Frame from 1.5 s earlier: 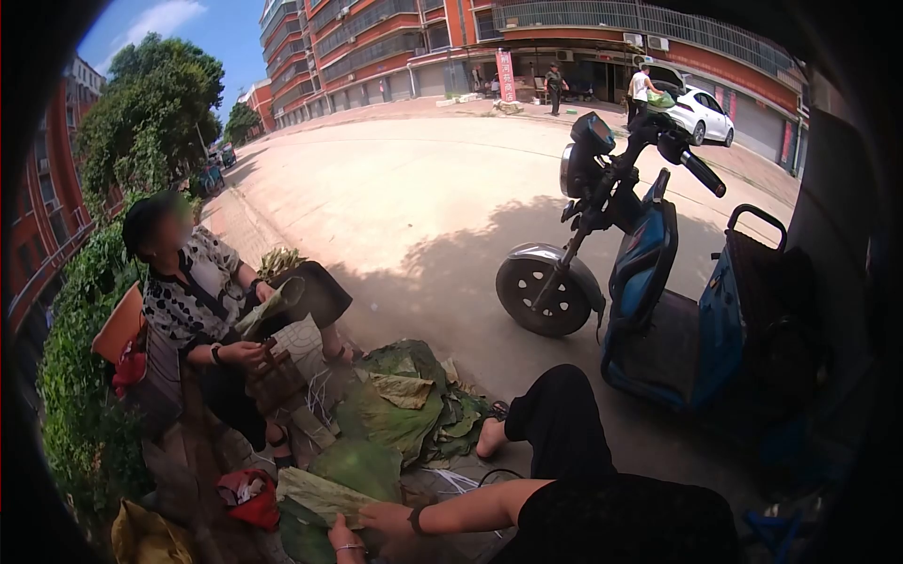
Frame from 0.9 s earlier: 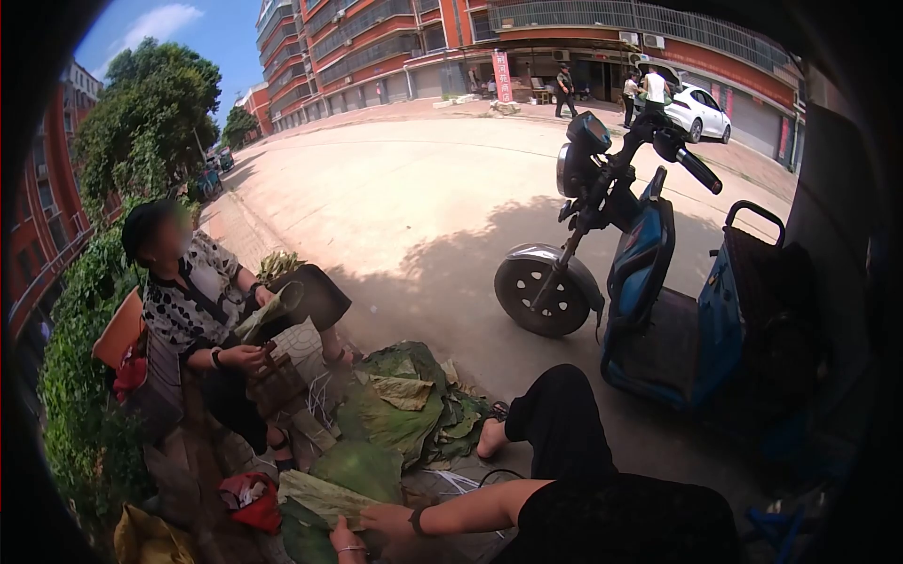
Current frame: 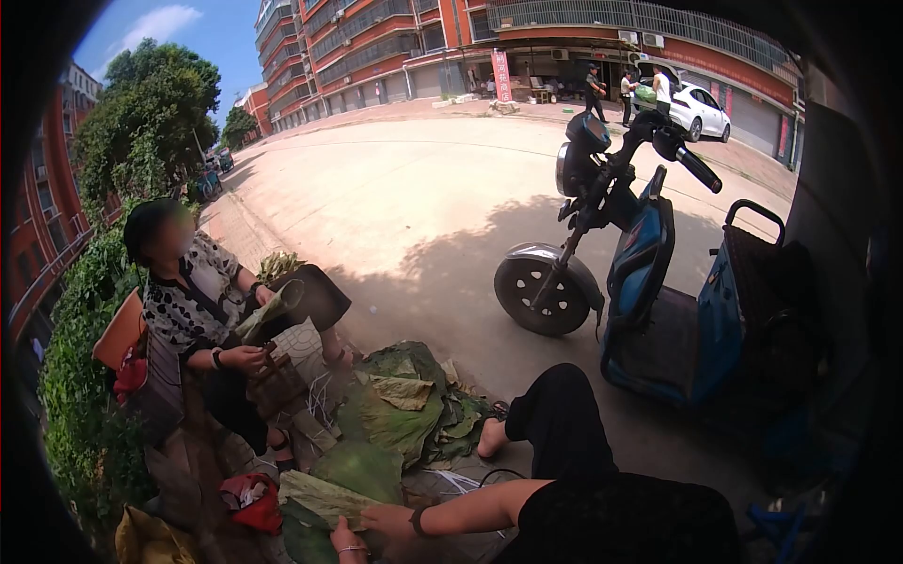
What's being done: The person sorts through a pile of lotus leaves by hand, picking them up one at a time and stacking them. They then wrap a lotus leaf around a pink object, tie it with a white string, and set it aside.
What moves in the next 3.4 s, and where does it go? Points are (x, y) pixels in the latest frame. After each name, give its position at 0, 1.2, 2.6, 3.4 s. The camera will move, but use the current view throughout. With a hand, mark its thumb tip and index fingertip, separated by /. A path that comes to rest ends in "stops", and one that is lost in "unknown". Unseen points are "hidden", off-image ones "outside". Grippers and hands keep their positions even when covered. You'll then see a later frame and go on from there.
right hand: (388, 535)/(361, 522) (389, 537)/(364, 524) (392, 536)/(366, 524) (533, 382)/(544, 346)

